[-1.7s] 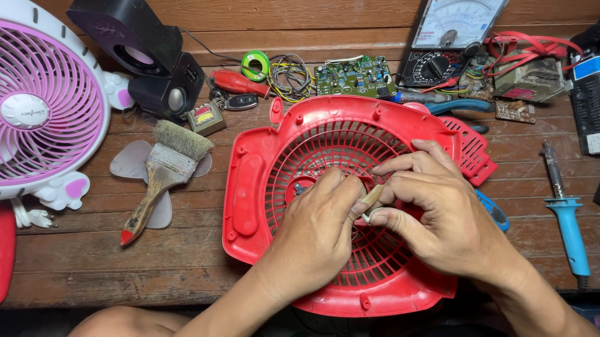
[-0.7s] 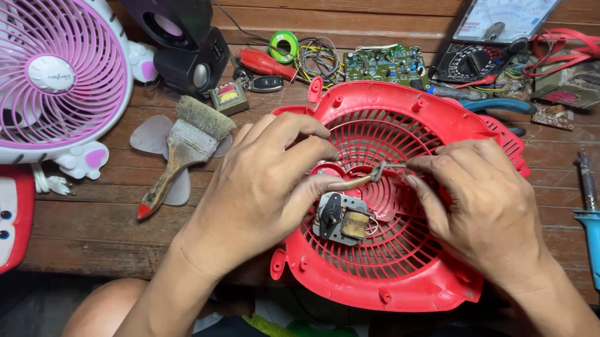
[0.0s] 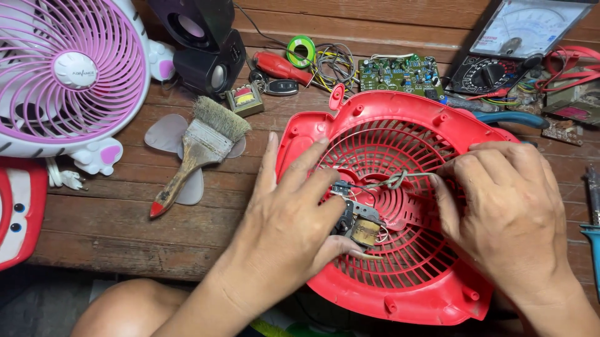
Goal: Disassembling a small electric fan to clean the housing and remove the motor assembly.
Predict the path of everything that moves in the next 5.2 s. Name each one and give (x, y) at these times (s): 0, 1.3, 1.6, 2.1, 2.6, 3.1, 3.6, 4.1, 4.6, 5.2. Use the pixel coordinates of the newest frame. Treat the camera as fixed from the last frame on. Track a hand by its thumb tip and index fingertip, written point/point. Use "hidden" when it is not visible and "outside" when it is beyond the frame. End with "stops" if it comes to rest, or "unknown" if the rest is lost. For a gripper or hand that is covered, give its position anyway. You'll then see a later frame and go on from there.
red plastic fan housing: (394, 204) (393, 205) (390, 194) (408, 194) (393, 191) (402, 190) (408, 197) (414, 206) stops
metal fan motor: (358, 226) (356, 230) (359, 224) (360, 224) (423, 223) (441, 224) (457, 234) (452, 234) (438, 238) (435, 237)
knotted grey power cord: (397, 180) (407, 172) stops
left hand: (353, 250)/(334, 211) (321, 169)/(321, 141) (323, 159)/(318, 145) (333, 166)/(329, 153) (322, 160)/(316, 144) (339, 198)/(356, 194) (343, 182)/(340, 192) (345, 184)/(347, 195) (343, 196)/(346, 195) (345, 207)/(349, 201)
right hand: (437, 177)/(459, 180) (378, 244)/(393, 189) (384, 250)/(370, 202) (364, 246)/(359, 193) (427, 256)/(414, 193) (448, 257)/(438, 187) (462, 257)/(452, 194) (454, 256)/(447, 195) (439, 256)/(431, 204) (437, 255)/(427, 203)

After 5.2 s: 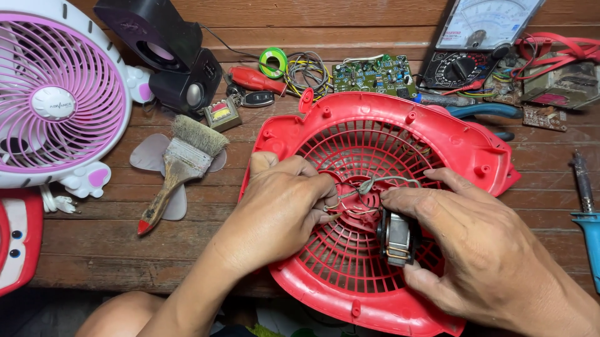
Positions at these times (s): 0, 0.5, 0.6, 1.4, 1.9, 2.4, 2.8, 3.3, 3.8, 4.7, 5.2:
red plastic fan housing: (370, 208) (370, 208) (370, 208) (370, 208) (374, 211) (364, 205) (361, 203) (354, 200) stops
metal fan motor: (397, 238) (398, 234) (398, 234) (385, 236) (365, 237) (452, 189) (400, 232) (346, 236) (358, 236) stops
knotted grey power cord: (367, 186) (367, 186) (367, 186) (366, 186) (349, 178) (349, 178) (349, 178) (349, 178) (349, 178) (430, 192) (411, 194)
left hand: (320, 213)/(322, 206) (329, 218)/(326, 210) (329, 219)/(326, 210) (342, 194)/(342, 183) (331, 173)/(333, 172) (320, 162)/(320, 159) (309, 157)/(311, 152) (323, 166)/(324, 152) (323, 170)/(327, 158) (378, 207)/(403, 178) (359, 200)/(382, 183)
right hand: (405, 255)/(388, 204) (407, 255)/(388, 202) (408, 256)/(387, 201) (406, 257)/(372, 211) (378, 253)/(357, 206) (430, 229)/(453, 143) (395, 261)/(398, 197) (353, 255)/(346, 215) (388, 230)/(380, 212) (439, 194)/(446, 148) (435, 195)/(442, 147)

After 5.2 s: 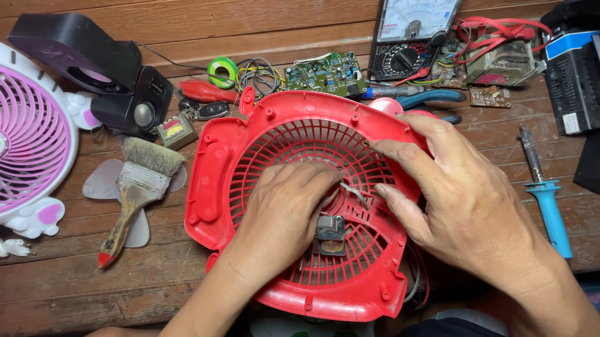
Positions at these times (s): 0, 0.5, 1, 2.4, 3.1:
knotted grey power cord: (352, 192) (342, 206) (299, 197) (308, 191) (279, 179)
left hand: (318, 201)/(337, 181) (321, 199)/(332, 197) (306, 174)/(291, 192) (316, 193)/(323, 198) (263, 158)/(280, 181)
right hand: (384, 188)/(381, 140) (383, 189)/(381, 140) (371, 185)/(375, 150) (352, 196)/(343, 183) (340, 209)/(342, 177)

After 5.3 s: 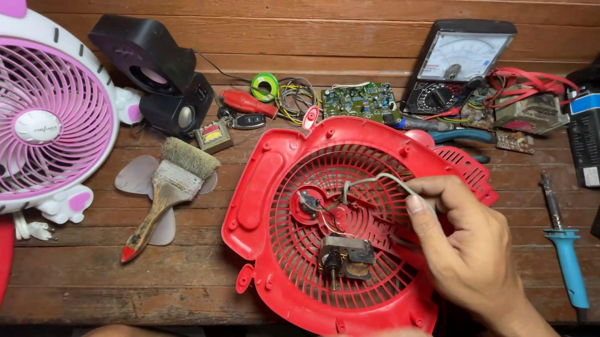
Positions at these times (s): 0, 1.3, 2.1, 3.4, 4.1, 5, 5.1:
red plastic fan housing: (345, 225) (359, 224) (352, 222) (349, 222) (356, 226) stops
metal fan motor: (346, 257) (346, 257) (346, 257) (346, 257) (340, 253) (382, 231) (379, 242)
knotted grey power cord: (375, 179) (371, 195) (359, 222) (363, 213) (360, 195) stops
left hand: (412, 330)/outside (287, 207)/(287, 187) (289, 208)/(285, 190) (294, 209)/(287, 191) (328, 285)/(322, 253) (373, 303)/(349, 201) (366, 299)/(355, 203)
right hand: (416, 203)/(410, 192) (442, 187)/(445, 196) (414, 211)/(411, 214) (410, 207)/(408, 202) (347, 263)/(353, 232) (397, 227)/(378, 199) (392, 239)/(368, 205)

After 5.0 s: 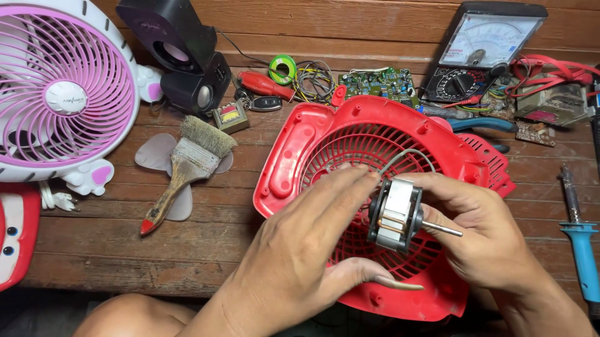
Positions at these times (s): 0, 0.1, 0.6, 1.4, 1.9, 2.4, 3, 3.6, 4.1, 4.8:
metal fan motor: (396, 215) (393, 226) (375, 242) (367, 227) (370, 231) (368, 227) stops
left hand: (391, 278)/(371, 178) (384, 275)/(377, 180) (374, 269)/(370, 204) (360, 250)/(364, 192) (376, 258)/(361, 199) (387, 255)/(359, 197) (387, 255)/(357, 195) (387, 257)/(355, 192) (388, 254)/(357, 197) (386, 255)/(357, 198)
right hand: (413, 209)/(395, 183) (409, 220)/(384, 188) (416, 210)/(400, 183) (398, 220)/(392, 225) (403, 226)/(394, 221) (400, 224)/(391, 222) (398, 223)/(390, 220) (392, 226)/(391, 221) (397, 225)/(390, 220) (396, 223)/(389, 221)

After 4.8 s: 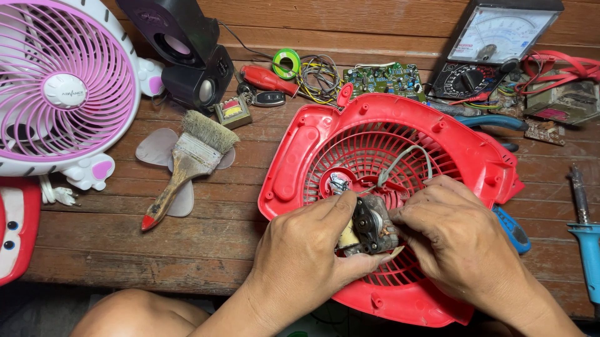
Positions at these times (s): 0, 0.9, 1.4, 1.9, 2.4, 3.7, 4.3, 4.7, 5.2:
metal fan motor: (370, 225) (369, 224) (369, 212) (376, 219) (369, 217) (365, 221) stops
left hand: (391, 255)/(362, 196) (392, 254)/(361, 197) (388, 260)/(365, 204) (389, 264)/(390, 175) (379, 255)/(376, 193) (377, 258)/(374, 190) (379, 257)/(372, 193) (380, 258)/(375, 193) (385, 260)/(373, 197)
right hand: (401, 222)/(394, 220) (402, 225)/(394, 220) (409, 220)/(405, 218) (413, 227)/(408, 221) (409, 229)/(409, 221) (394, 229)/(396, 225) stops

